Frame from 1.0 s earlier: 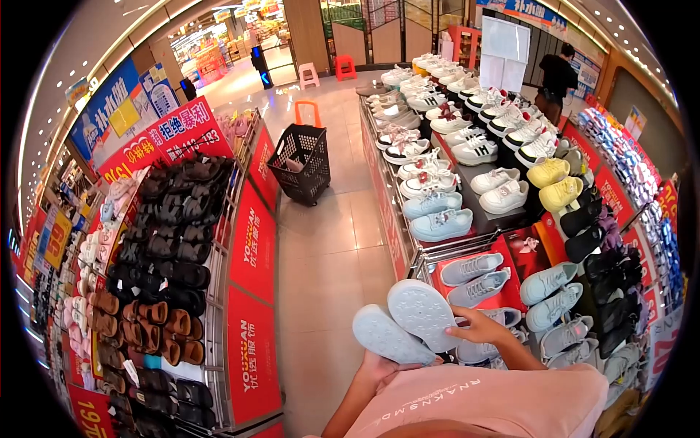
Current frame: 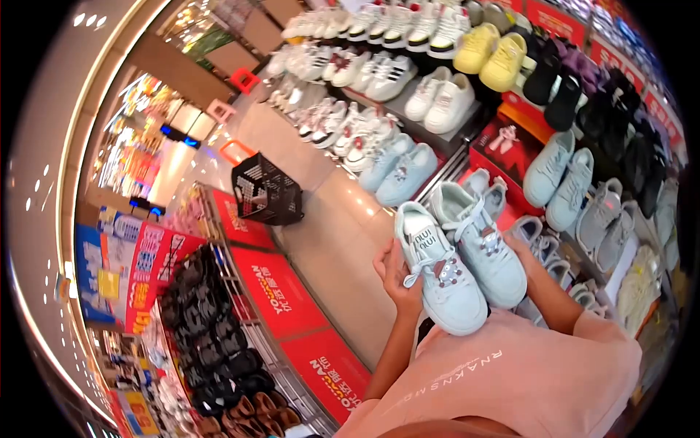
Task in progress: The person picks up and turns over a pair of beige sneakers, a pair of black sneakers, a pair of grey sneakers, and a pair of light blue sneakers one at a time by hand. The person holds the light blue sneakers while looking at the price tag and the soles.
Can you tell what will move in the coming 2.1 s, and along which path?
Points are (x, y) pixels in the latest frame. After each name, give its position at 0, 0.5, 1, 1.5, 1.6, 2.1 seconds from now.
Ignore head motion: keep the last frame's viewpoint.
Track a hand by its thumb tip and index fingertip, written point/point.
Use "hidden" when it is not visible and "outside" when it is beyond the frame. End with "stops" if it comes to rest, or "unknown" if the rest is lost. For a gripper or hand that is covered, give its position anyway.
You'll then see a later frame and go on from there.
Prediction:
pair of light blue sneakers with charms: (460, 256) (485, 194) (502, 150) (502, 145) stops
left hand: (418, 265)/(395, 243) (469, 199)/(454, 162) (484, 145)/(486, 127) (439, 198)/(434, 187) (414, 233)/(411, 226) (399, 271)/(399, 269)
right hand: (505, 235)/(482, 229) (517, 196)/(502, 195) (515, 155)/(536, 159) (511, 168)/(533, 158) (496, 167)/(526, 150) (483, 172)/(515, 152)

